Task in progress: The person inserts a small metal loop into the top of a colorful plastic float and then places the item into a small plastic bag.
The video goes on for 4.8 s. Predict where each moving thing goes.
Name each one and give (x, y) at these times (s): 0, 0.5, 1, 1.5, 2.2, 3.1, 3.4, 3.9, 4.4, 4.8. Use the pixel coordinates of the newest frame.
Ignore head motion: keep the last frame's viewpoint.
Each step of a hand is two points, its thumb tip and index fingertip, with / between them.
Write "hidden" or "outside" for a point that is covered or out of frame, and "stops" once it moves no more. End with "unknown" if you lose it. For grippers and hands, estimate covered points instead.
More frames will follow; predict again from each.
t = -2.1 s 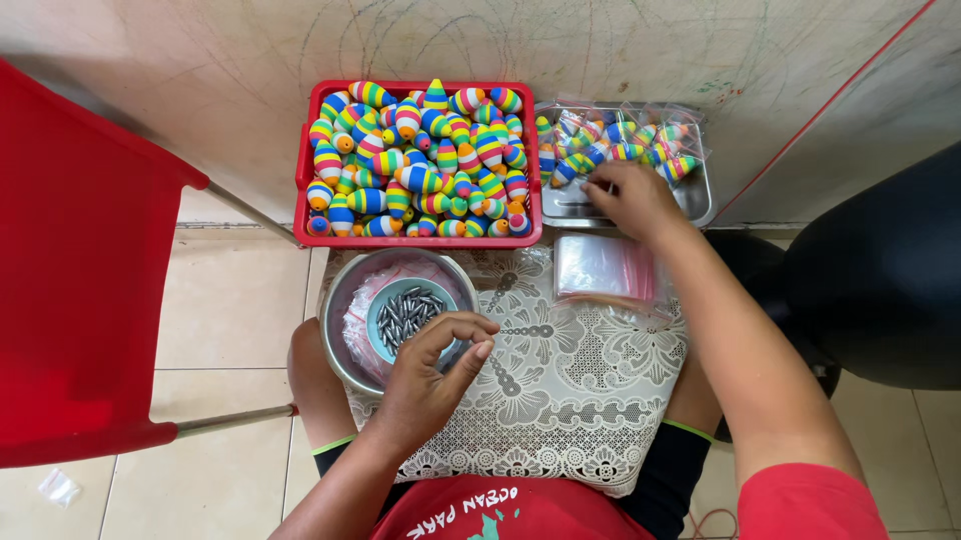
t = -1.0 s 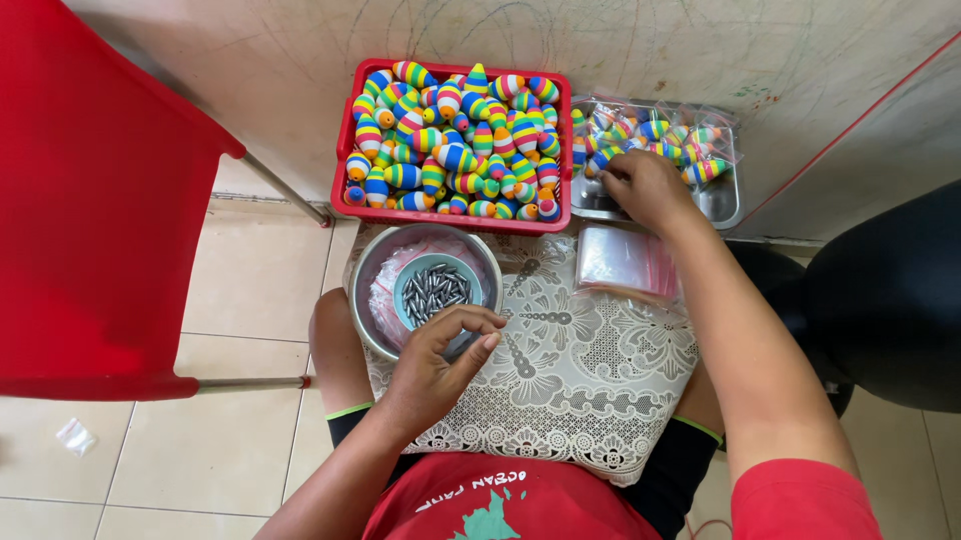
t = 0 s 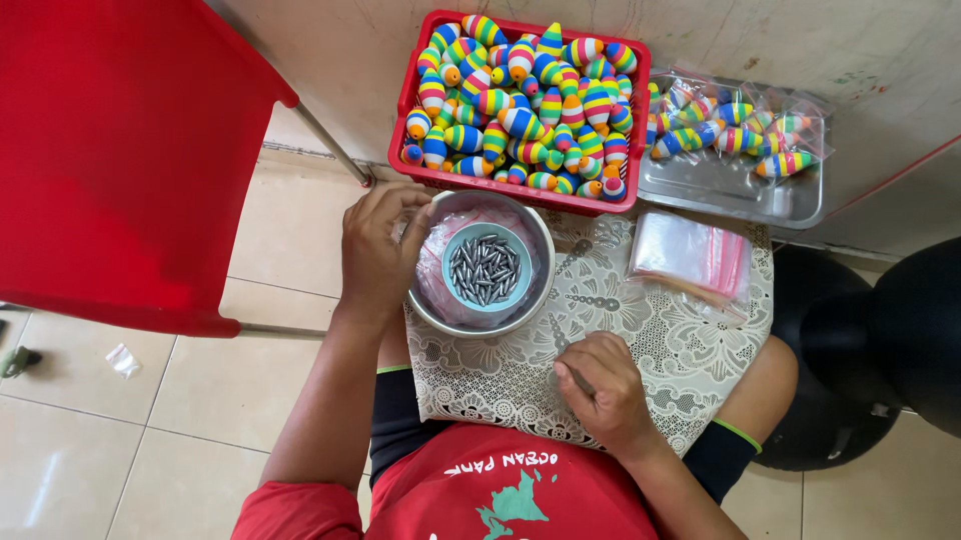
small clear zip bag: hidden hidden hidden hidden hidden (532, 253) (534, 267) (533, 276) (540, 294) (532, 295)
left hand: (430, 207)/(428, 203) (428, 261)/(432, 251) (459, 263)/(440, 255) (441, 264)/(437, 254) (441, 259)/(436, 248) (536, 267)/(532, 260) (518, 265)/(519, 260) (515, 264)/(514, 258) (561, 316)/(560, 261) (561, 303)/(558, 267)
right hand: (555, 368)/(558, 371) (548, 361)/(549, 361) (547, 266)/(550, 260) (533, 227)/(512, 227) (521, 232)/(524, 225) (538, 251)/(535, 242) (547, 266)/(546, 259) (560, 252)/(551, 283) (557, 261)/(566, 313) (605, 268)/(574, 293)

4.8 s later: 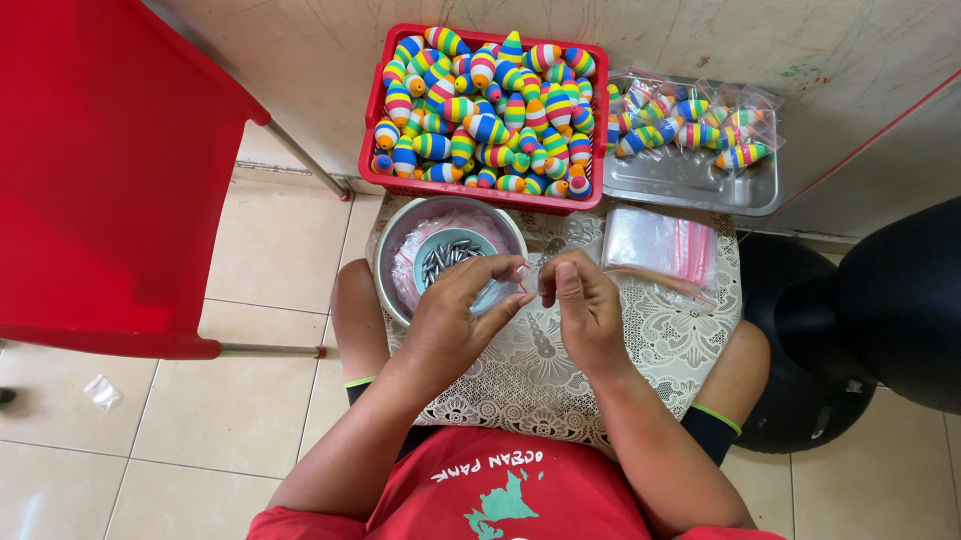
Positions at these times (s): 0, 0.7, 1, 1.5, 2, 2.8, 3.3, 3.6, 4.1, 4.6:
small clear zip bag: (502, 293) (528, 277) (540, 270) (548, 276) (544, 287) (527, 274) (522, 282) (520, 287) (516, 294) (514, 294)
left hand: (530, 299)/(525, 263) (544, 310)/(546, 278) (527, 287)/(506, 232) (526, 275)/(527, 272) (520, 276)/(522, 277) (529, 307)/(506, 236) (540, 301)/(542, 272) (538, 302)/(538, 275) (535, 302)/(531, 267) (532, 301)/(533, 268)
right hand: (571, 262)/(543, 288) (530, 311)/(533, 302) (573, 298)/(557, 292) (577, 295)/(567, 287) (566, 310)/(562, 294) (553, 312)/(542, 278) (527, 329)/(520, 294) (526, 319)/(516, 294) (525, 318)/(514, 302) (527, 311)/(514, 292)

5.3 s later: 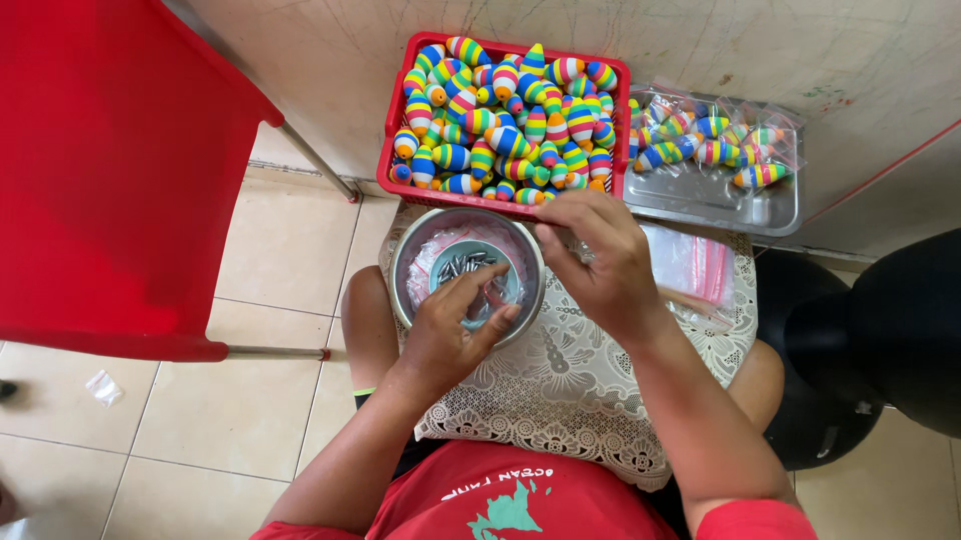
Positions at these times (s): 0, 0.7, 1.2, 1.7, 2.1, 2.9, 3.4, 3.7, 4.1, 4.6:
striped float with a wide blue band: (452, 156) hidden hidden hidden (536, 186) (542, 258) (541, 272) (540, 273) (536, 271) (529, 269)
small clear zip bag: (493, 297) (477, 299) (481, 300) (484, 297) (487, 269) (522, 281) (535, 281) (543, 270) stops
left hand: (514, 307)/(506, 267) (504, 309)/(493, 277) (508, 311)/(501, 273) (508, 310)/(498, 270) (513, 274)/(493, 228) (553, 283)/(541, 228) (555, 283)/(560, 236) (555, 297)/(508, 213) (554, 287)/(546, 258) (549, 282)/(542, 253)
right hand: (539, 225)/(532, 213) (449, 168)/(448, 148) (443, 172)/(443, 140) (448, 144)/(454, 99) (557, 189)/(563, 169) (546, 277)/(569, 249) (542, 276)/(558, 263) (574, 272)/(572, 273) (575, 283)/(575, 282) (566, 297)/(560, 286)

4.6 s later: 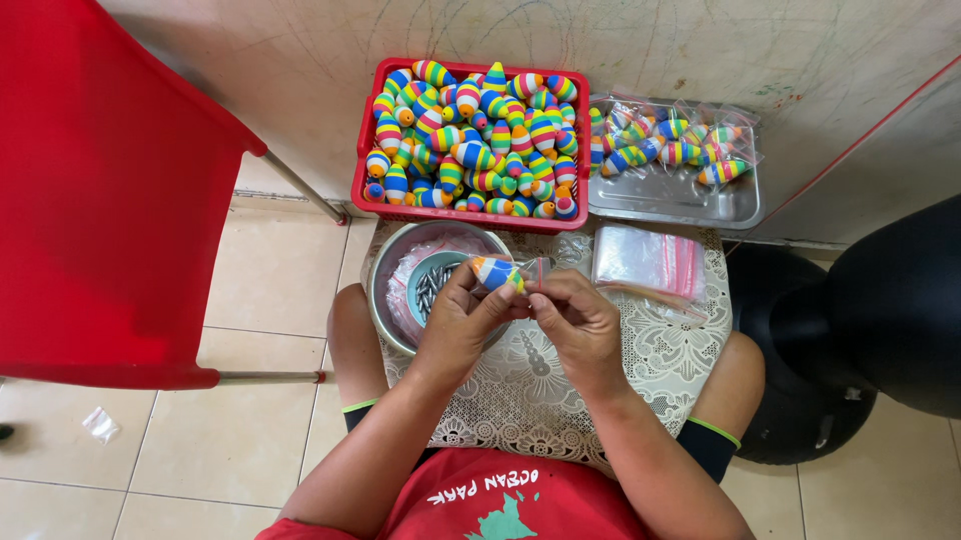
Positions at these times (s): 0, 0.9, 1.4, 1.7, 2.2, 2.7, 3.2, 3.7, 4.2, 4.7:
striped float with a wide blue band: (497, 274) (502, 294) (519, 298) (519, 303) (522, 310) (523, 317) (516, 318) (524, 309) stops
small clear zip bag: (508, 274) (509, 291) (519, 293) (522, 297) (528, 301) (527, 311) (519, 315) (528, 305) stops
left hand: (515, 286)/(509, 258) (518, 293)/(513, 255) (527, 293)/(527, 281) (520, 285)/(518, 284) (531, 293)/(531, 290) (539, 304)/(535, 304) (545, 309)/(538, 314) (519, 289)/(523, 290) (537, 302)/(537, 300) (545, 304)/(542, 299)
right hand: (531, 299)/(525, 288) (531, 304)/(538, 310) (542, 298)/(545, 299) (544, 297)/(545, 300) (536, 299)/(537, 298) (538, 310)/(540, 310) (542, 315)/(545, 317) (554, 312)/(556, 311) stops

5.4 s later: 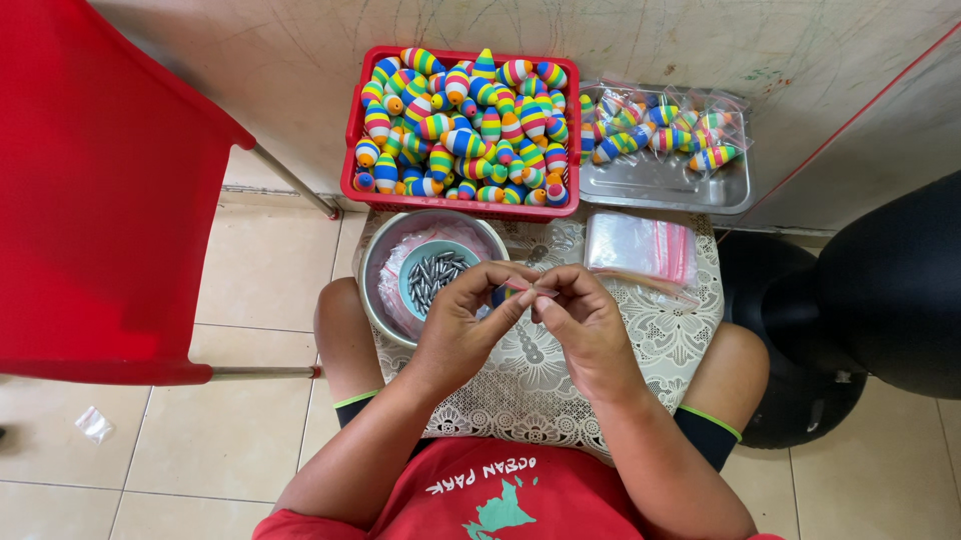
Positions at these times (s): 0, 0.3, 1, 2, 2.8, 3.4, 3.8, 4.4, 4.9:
striped float with a wide blue band: (508, 297) (513, 295) (507, 305) (507, 300) (506, 302) (510, 313) (484, 281) (506, 298) (505, 305)
small clear zip bag: (515, 293) (518, 292) (513, 300) (513, 296) (510, 301) (514, 308) (491, 275) (512, 294) (509, 304)
left hand: (535, 293)/(530, 286) (519, 281)/(520, 282) (531, 290)/(528, 292) (509, 272)/(512, 281) (531, 286)/(526, 290) (530, 298)/(528, 297) (489, 263)/(488, 267) (515, 279)/(514, 282) (531, 296)/(526, 298)
right hand: (537, 302)/(542, 293) (538, 302)/(540, 299) (532, 302)/(529, 300) (530, 304)/(530, 304) (532, 299)/(530, 302) (529, 307)/(528, 311) (543, 307)/(539, 312) (528, 301)/(526, 302) (533, 302)/(531, 305)

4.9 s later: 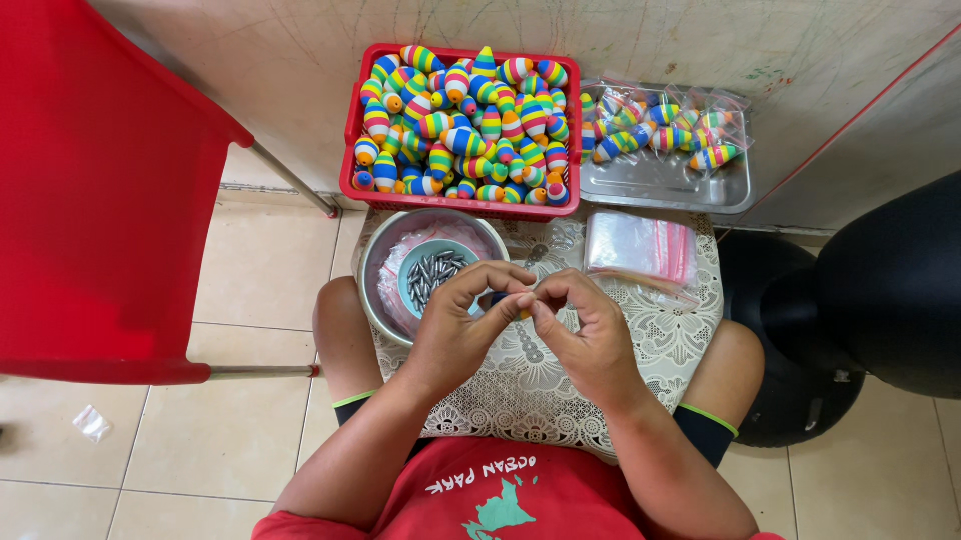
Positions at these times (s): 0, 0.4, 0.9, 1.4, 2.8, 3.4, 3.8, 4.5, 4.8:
striped float with a wide blue band: (505, 305) (511, 308) (509, 313) (514, 309) (539, 304) (538, 299) (528, 286) (536, 290) (721, 200)
small clear zip bag: (509, 303) (515, 306) (515, 310) (520, 307) (539, 302) (540, 300) (531, 286) (540, 290) (724, 200)
left hand: (531, 295)/(526, 297) (525, 287)/(522, 294) (520, 294)/(515, 296) (543, 311)/(536, 304) (515, 285)/(514, 293) (535, 310)/(526, 282) (518, 287)/(522, 266) (541, 311)/(523, 265) (538, 328)/(535, 286)
right hand: (533, 301)/(531, 304) (538, 314)/(537, 326) (543, 318)/(546, 338) (534, 313)/(531, 315) (575, 287)/(565, 290) (570, 292)/(564, 290) (548, 300)/(547, 296) (569, 294)/(565, 289) (749, 212)/(753, 204)

